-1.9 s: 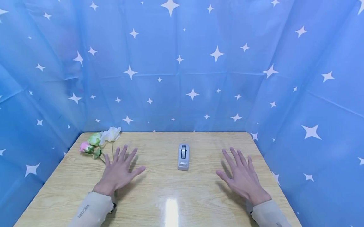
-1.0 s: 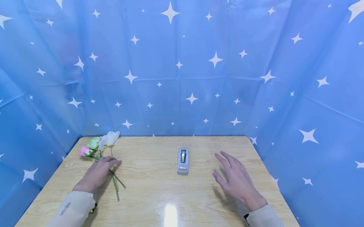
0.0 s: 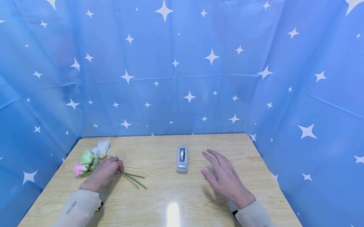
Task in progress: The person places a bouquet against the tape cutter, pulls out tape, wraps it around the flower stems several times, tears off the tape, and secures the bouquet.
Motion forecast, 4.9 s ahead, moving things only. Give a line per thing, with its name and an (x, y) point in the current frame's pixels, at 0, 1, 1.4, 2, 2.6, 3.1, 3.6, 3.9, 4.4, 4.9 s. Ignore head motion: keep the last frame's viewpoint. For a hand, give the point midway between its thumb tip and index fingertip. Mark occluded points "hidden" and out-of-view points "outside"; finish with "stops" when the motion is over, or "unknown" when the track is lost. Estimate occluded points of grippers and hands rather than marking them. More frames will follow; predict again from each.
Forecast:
bouquet of pink, green and white flowers: (96, 164) (115, 165) (127, 166) (146, 174) (149, 178) (147, 176) (147, 174) stops
left hand: (126, 172) (150, 169) (164, 171) (183, 177) (184, 181) (179, 184) (175, 179) (178, 179) (173, 180) (174, 176)
right hand: (207, 162) (192, 161) (189, 159) (187, 157) (187, 165) (190, 168) (190, 171) (188, 177) (190, 181) (188, 186)

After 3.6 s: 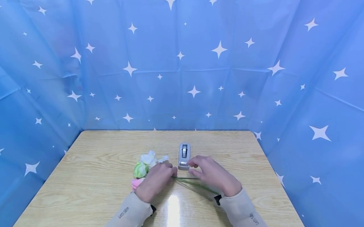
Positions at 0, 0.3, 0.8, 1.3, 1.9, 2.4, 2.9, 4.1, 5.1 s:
left hand: (177, 176) (180, 176) (175, 177) (177, 173) (175, 176) (178, 175) (182, 168) (184, 165) (184, 164)
right hand: (193, 169) (191, 175) (193, 179) (190, 183) (195, 180) (195, 179) (195, 165) (189, 162) (190, 162)

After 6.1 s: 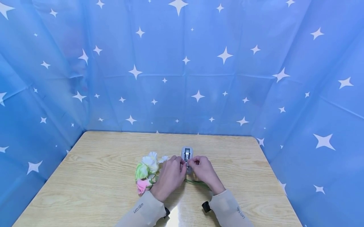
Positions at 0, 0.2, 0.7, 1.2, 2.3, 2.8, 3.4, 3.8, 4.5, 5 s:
left hand: (189, 165) (189, 165) (188, 165) (189, 165) (188, 172) (187, 184) (185, 190) (187, 192) (186, 189) (186, 188)
right hand: (193, 163) (193, 164) (197, 158) (195, 160) (195, 159) (195, 158) (195, 158) (198, 162) (196, 185) (195, 183)

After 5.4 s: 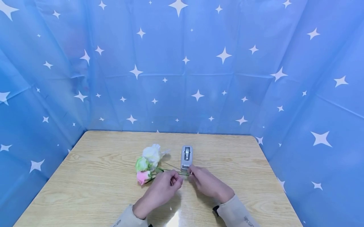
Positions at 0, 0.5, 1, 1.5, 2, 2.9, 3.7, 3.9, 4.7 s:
bouquet of pink, green and white flowers: (154, 168) (155, 164) (156, 163) (156, 161) (157, 160) (158, 158) stops
left hand: (186, 184) (183, 177) (184, 176) (183, 174) (185, 175) (185, 174) (186, 172) (186, 170) (185, 169)

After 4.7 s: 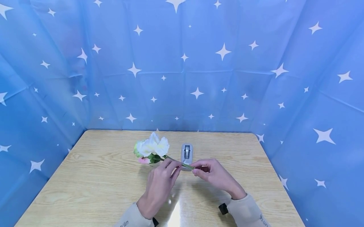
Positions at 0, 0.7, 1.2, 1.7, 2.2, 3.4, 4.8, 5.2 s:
bouquet of pink, green and white flowers: (158, 154) (157, 155) (157, 154) (157, 153) (159, 150) (161, 145) stops
left hand: (185, 168) (185, 166) (184, 165) (185, 166) (185, 167) (184, 152) (187, 154) (187, 154)
right hand: (196, 170) (195, 170) (194, 171) (195, 170) (196, 167) (197, 162) stops

